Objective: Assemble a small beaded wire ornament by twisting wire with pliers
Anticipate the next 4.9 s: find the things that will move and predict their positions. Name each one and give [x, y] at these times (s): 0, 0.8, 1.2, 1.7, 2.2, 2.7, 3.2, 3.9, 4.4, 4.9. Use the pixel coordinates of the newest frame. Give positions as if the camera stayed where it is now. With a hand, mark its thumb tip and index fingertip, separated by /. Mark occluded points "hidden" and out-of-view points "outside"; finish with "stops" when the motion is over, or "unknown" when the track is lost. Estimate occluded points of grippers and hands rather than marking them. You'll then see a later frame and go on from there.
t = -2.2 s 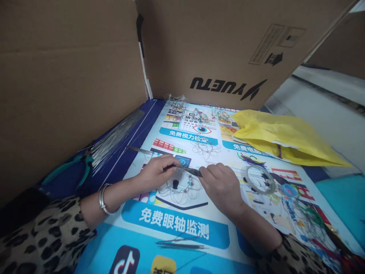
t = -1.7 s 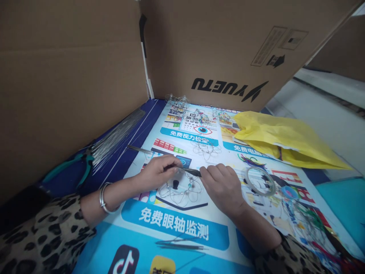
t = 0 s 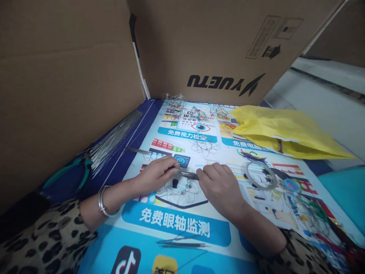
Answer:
right hand: [201, 176]/[200, 176] [200, 178]/[197, 178] [200, 179]/[197, 177] [199, 179]/[196, 178] [198, 178]/[196, 178] [200, 181]/[197, 183] [202, 184]/[198, 185] [200, 180]/[196, 176] stops

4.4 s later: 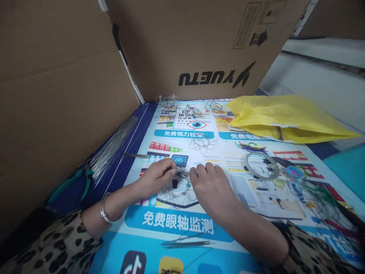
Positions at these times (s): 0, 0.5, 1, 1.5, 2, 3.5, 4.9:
needle-nose pliers: [188, 176] [187, 177] [188, 178] [188, 178] [189, 178] [199, 184] [195, 181]
right hand: [200, 177]/[196, 176] [200, 178]/[195, 177] [203, 184]/[198, 183] [203, 185]/[198, 183] [204, 185]/[197, 185] [216, 191]/[210, 191] [210, 184]/[206, 185]

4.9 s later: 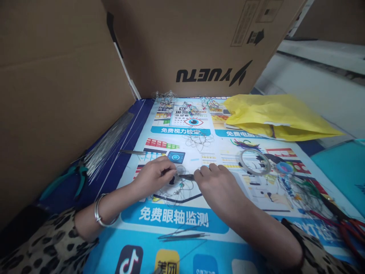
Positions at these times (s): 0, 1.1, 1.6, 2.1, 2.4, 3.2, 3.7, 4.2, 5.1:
needle-nose pliers: [192, 177] [195, 174] [192, 174] [194, 173] [197, 172] [193, 172] stops
left hand: [175, 170]/[174, 176] [174, 180]/[170, 187] [175, 179]/[173, 185] [171, 172]/[172, 179] [172, 171]/[174, 174] [174, 171]/[174, 174] [171, 171]/[176, 175] [169, 172]/[177, 175] [173, 170]/[175, 174]
right hand: [205, 180]/[202, 181] [204, 172]/[203, 174] [202, 171]/[203, 175] [202, 170]/[202, 172] [205, 170]/[204, 172] [201, 172]/[199, 172] stops

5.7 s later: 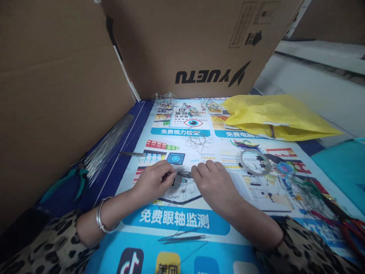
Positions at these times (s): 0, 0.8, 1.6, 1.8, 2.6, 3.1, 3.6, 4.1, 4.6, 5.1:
needle-nose pliers: [189, 175] [188, 174] [188, 175] [190, 173] [223, 171] [223, 173] [223, 176] [223, 175] [226, 171] [226, 172]
left hand: [174, 173]/[173, 179] [172, 173]/[172, 179] [172, 173]/[172, 179] [172, 173]/[172, 179] [171, 168]/[171, 172] [172, 169]/[172, 170] stops
right hand: [199, 174]/[196, 171] [198, 173]/[195, 171] [197, 173]/[195, 172] [199, 171]/[197, 170] [234, 171]/[231, 175] [237, 175]/[234, 180] [234, 177]/[233, 180] [236, 177]/[233, 181] [238, 171]/[236, 178] [239, 171]/[237, 177]

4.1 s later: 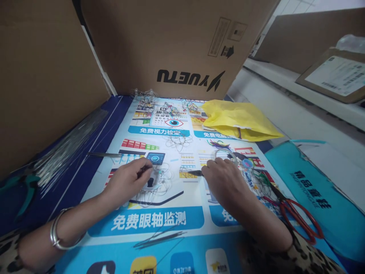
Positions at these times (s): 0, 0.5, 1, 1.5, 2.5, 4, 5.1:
needle-nose pliers: [200, 173] [202, 168] [203, 169] [183, 164] [175, 167] stops
left hand: [151, 170]/[152, 170] [151, 170]/[152, 171] [151, 170]/[152, 170] [153, 169]/[158, 170] [153, 170]/[152, 175] [152, 173]/[150, 178] [150, 171]/[152, 176]
right hand: [210, 173]/[208, 177] [212, 168]/[211, 174] [213, 168]/[211, 173] [193, 164]/[190, 167] [174, 169]/[178, 170] [175, 168]/[173, 167] [174, 169]/[173, 169]

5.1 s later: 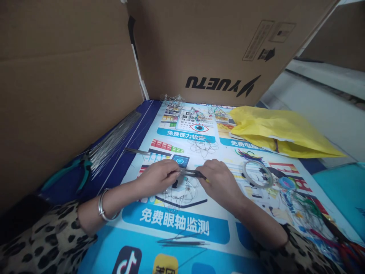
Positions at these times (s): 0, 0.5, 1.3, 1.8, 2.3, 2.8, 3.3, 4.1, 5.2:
needle-nose pliers: [197, 174] [196, 174] [194, 173] [191, 172] [191, 173] [190, 173] [189, 175] [191, 174] [194, 169]
right hand: [199, 174]/[197, 175] [197, 177]/[197, 177] [199, 170]/[196, 172] [194, 166]/[191, 169] [193, 167]/[192, 167] [195, 168]/[192, 167] [198, 172]/[196, 175] [200, 173]/[198, 177] [201, 170]/[199, 173]

